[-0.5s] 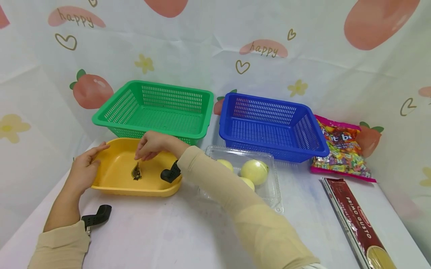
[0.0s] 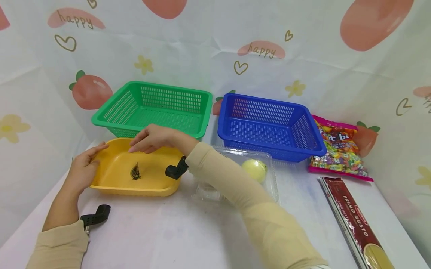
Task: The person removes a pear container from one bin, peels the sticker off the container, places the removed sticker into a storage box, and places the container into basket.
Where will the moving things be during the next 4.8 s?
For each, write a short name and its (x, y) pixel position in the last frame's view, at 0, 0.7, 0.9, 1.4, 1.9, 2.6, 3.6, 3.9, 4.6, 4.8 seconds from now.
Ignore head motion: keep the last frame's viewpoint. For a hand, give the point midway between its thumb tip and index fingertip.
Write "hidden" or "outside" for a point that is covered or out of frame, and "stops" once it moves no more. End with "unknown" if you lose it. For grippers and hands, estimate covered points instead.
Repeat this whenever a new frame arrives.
left hand: (98, 151) (100, 149) (100, 149) (104, 142) (125, 140) (167, 140) (203, 161) (208, 169) (212, 176) (212, 176)
right hand: (126, 149) (148, 143) (161, 146) (186, 148) (215, 146) (240, 151) (267, 172) (265, 179) (264, 184) (263, 185)

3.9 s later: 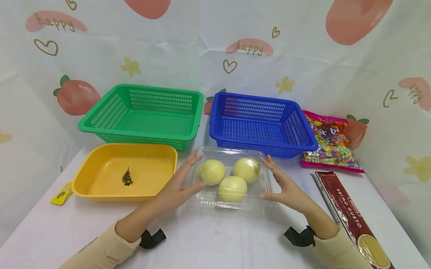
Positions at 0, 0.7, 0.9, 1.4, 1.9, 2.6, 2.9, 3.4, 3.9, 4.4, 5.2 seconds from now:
clear plastic container of pears: (230, 178) (230, 177) (230, 177) (230, 176) (229, 176) (229, 176) (228, 175) (229, 175) (230, 173) (228, 168) (212, 152)
left hand: (201, 171) (205, 177) (205, 178) (206, 181) (206, 181) (206, 182) (205, 181) (205, 181) (204, 179) (199, 173) (181, 156)
right hand: (259, 178) (257, 182) (257, 183) (255, 184) (254, 184) (254, 187) (254, 186) (256, 186) (259, 185) (260, 180) (247, 162)

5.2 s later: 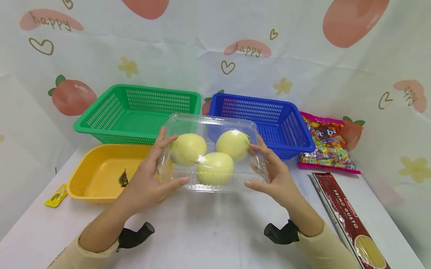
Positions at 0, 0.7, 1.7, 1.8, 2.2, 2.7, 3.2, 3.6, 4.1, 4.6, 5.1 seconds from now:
clear plastic container of pears: (211, 154) (195, 141) (173, 125) (171, 122) (157, 110) (150, 97) (151, 99) (153, 101) (153, 110) (153, 117) (153, 118)
left hand: (180, 158) (161, 144) (137, 125) (134, 121) (123, 102) (118, 81) (123, 79) (128, 82) (130, 92) (131, 102) (131, 103)
right hand: (246, 163) (229, 149) (207, 128) (204, 124) (189, 107) (177, 90) (173, 88) (174, 89) (171, 97) (171, 102) (168, 107)

